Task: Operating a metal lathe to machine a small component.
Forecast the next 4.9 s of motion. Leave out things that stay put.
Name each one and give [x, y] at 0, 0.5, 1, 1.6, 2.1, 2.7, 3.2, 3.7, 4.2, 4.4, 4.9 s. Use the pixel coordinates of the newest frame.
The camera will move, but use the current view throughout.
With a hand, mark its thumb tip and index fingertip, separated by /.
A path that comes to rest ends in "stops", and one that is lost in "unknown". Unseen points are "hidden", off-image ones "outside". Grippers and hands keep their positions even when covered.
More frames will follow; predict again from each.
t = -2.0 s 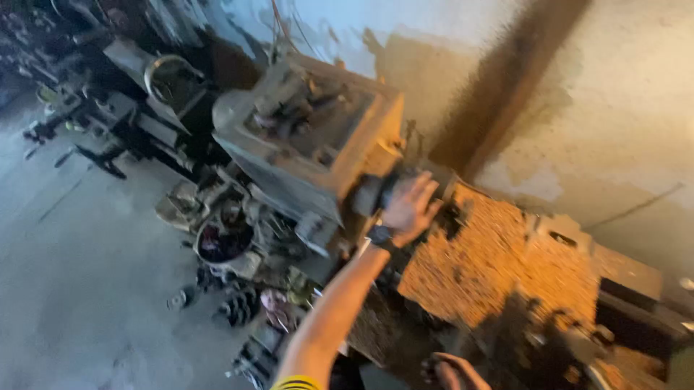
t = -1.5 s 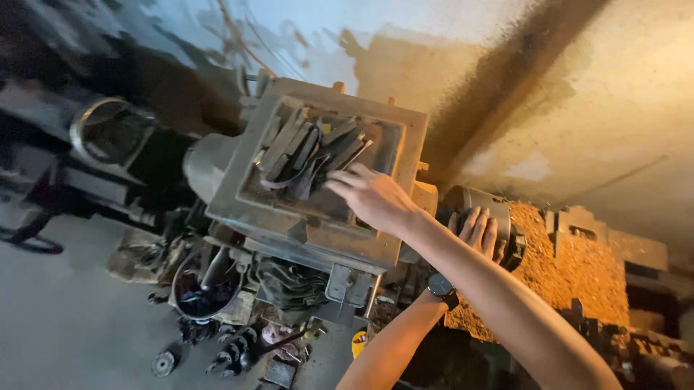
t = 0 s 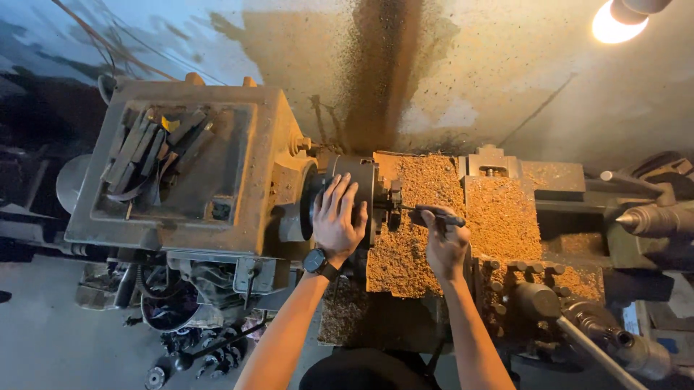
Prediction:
dark-handled screwdriver: [438, 214] [417, 191] [430, 240] [390, 273] [389, 281] [388, 284] [387, 282] [388, 283] [382, 283] stops
left hand: [361, 203]/[354, 183] [363, 205]/[354, 184] [317, 229]/[309, 218] [217, 206]/[219, 201] [227, 202]/[222, 201] [220, 210]/[221, 205] [221, 211]/[223, 211] [221, 206]/[225, 202] [226, 205]/[224, 202] [225, 206]/[222, 203] [228, 202]/[223, 196]
right hand: [425, 215]/[423, 210] [408, 192]/[408, 200] [423, 236]/[413, 230] [389, 267]/[385, 265] [386, 275]/[383, 270] [386, 278]/[380, 274] [385, 278]/[380, 274] [386, 278]/[382, 276] [380, 280]/[375, 274] stops

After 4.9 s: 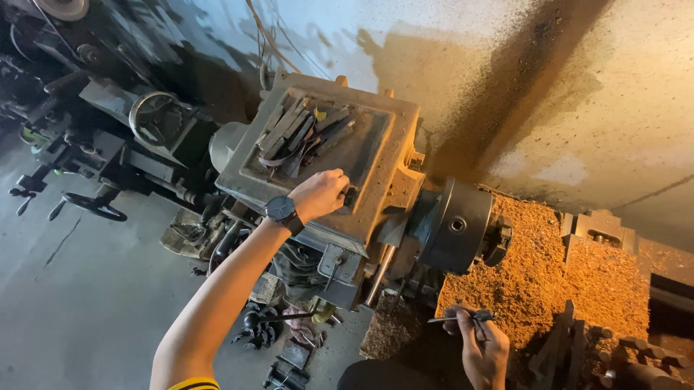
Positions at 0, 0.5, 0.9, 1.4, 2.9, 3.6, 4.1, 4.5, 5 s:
dark-handled screwdriver: [464, 317] [477, 322] [486, 358] [534, 358] [506, 343] [504, 328] [545, 267] [518, 242] [526, 221]
left hand: [341, 196]/[339, 190] [367, 234]/[368, 235] [451, 344]/[455, 344] [473, 329]/[477, 326] [473, 331]/[476, 333] [480, 322]/[482, 314] [485, 238]/[482, 241] stops
right hand: [464, 313]/[458, 307] [468, 319]/[468, 310] [467, 353]/[465, 334] [510, 347]/[507, 340] [489, 342]/[484, 336] [488, 329]/[491, 320] [541, 260]/[530, 256] [515, 238]/[508, 243] [522, 219]/[518, 234]

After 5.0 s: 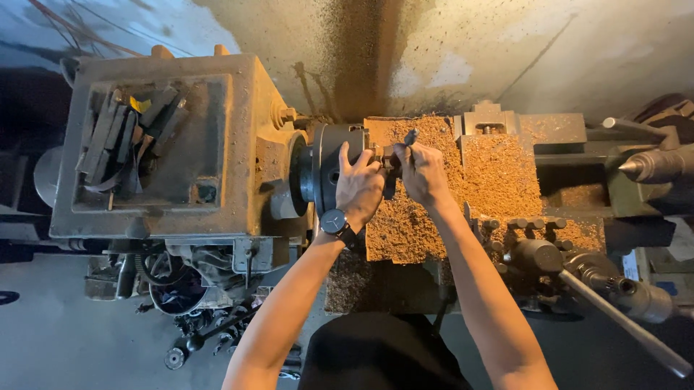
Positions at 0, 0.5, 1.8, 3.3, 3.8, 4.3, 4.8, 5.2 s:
dark-handled screwdriver: [406, 144] [405, 146] [417, 219] [397, 238] [369, 253] [372, 258] stops
left hand: [379, 177]/[380, 177] [380, 173]/[380, 173] [322, 123]/[304, 120] [258, 236]/[248, 233] [203, 200]/[204, 196] [203, 195]/[203, 195] [205, 193]/[205, 192] [201, 193]/[202, 188]
right hand: [400, 144]/[404, 159] [398, 145]/[400, 155] [416, 214]/[399, 216] [401, 229]/[392, 229] [360, 255]/[354, 255] [365, 259]/[359, 257] [363, 263]/[356, 258] [361, 264]/[356, 260]

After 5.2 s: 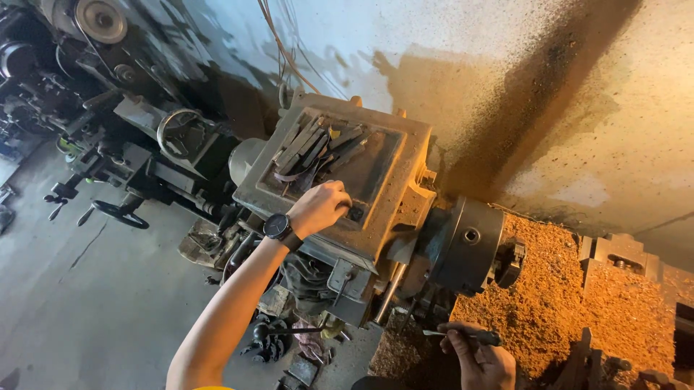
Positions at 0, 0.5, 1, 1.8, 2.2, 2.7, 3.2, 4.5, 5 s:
dark-handled screwdriver: [466, 335] [464, 337] [462, 339] [463, 340] [464, 337] [380, 223] [355, 210] [386, 242] [392, 241]
left hand: [347, 209]/[348, 206] [348, 215]/[346, 210] [347, 210]/[351, 205] [348, 205]/[346, 202] [346, 209]/[350, 204] [324, 229]/[326, 221] [320, 232]/[321, 225] [347, 221]/[352, 217] [351, 223]/[349, 217]
right hand: [458, 333]/[453, 327] [458, 335]/[453, 328] [454, 336]/[449, 330] [455, 337]/[448, 332] [455, 330]/[446, 328] [373, 225]/[373, 211] [356, 226]/[362, 212] [382, 254]/[383, 250] [388, 252]/[390, 246]

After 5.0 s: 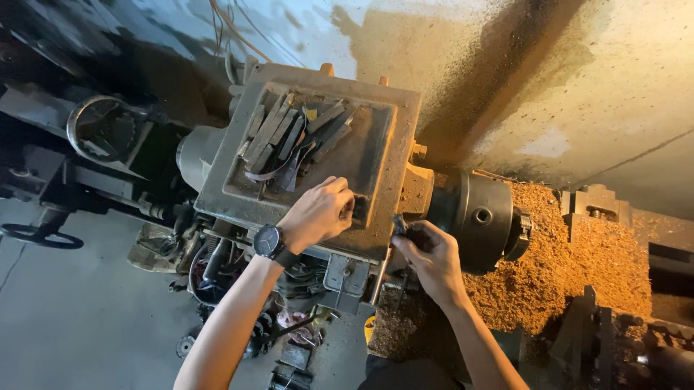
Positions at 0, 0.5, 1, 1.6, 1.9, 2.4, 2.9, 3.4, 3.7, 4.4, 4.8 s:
dark-handled screwdriver: [398, 227] [358, 203] [364, 195] [356, 196] [382, 186] [520, 317] [530, 318] [519, 309] [519, 307] [580, 280] [557, 238]
left hand: [348, 214]/[345, 207] [315, 253]/[317, 245] [328, 277]/[330, 271] [341, 280]/[343, 274] [346, 279]/[349, 273] [473, 318]/[476, 315] [511, 315]/[511, 315] [513, 312]/[514, 312] [514, 312]/[516, 311] [498, 240]/[496, 238] [500, 222]/[498, 224]
right hand: [396, 241]/[396, 234] [357, 209]/[358, 201] [361, 204]/[363, 196] [364, 210]/[363, 198] [376, 198]/[376, 192] [515, 328]/[507, 327] [530, 329]/[526, 321] [520, 323]/[515, 314] [518, 320]/[513, 312] [562, 273]/[566, 268] [559, 234]/[558, 233]

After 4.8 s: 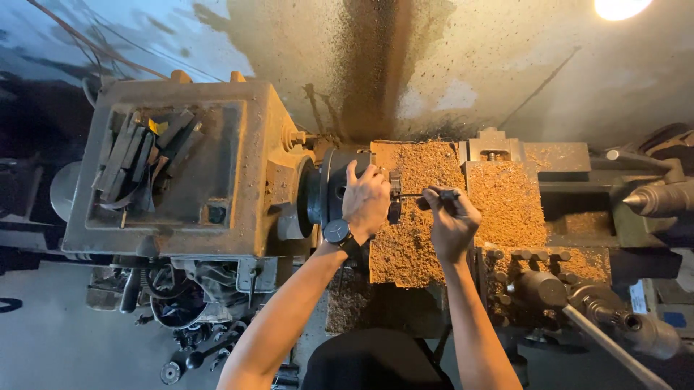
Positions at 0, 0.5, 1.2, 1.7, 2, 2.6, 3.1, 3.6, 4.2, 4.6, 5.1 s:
dark-handled screwdriver: [432, 195] [421, 188] [411, 152] [414, 154] [412, 148] [410, 242] [404, 268] [399, 265] [363, 273] stops
left hand: [385, 191]/[385, 194] [384, 194]/[385, 193] [382, 194]/[381, 202] [383, 191]/[384, 197] [384, 191]/[384, 202] [337, 141]/[325, 152] [329, 150]/[320, 163] [338, 253]/[328, 240] [183, 219]/[178, 212] [218, 215]/[217, 211] [224, 210]/[224, 206]
right hand: [430, 191]/[433, 190] [410, 184]/[423, 190] [410, 152]/[406, 163] [413, 158]/[406, 164] [414, 154]/[405, 155] [409, 235]/[404, 234] [402, 263]/[397, 259] [396, 259]/[392, 258] [359, 269]/[356, 262] stops

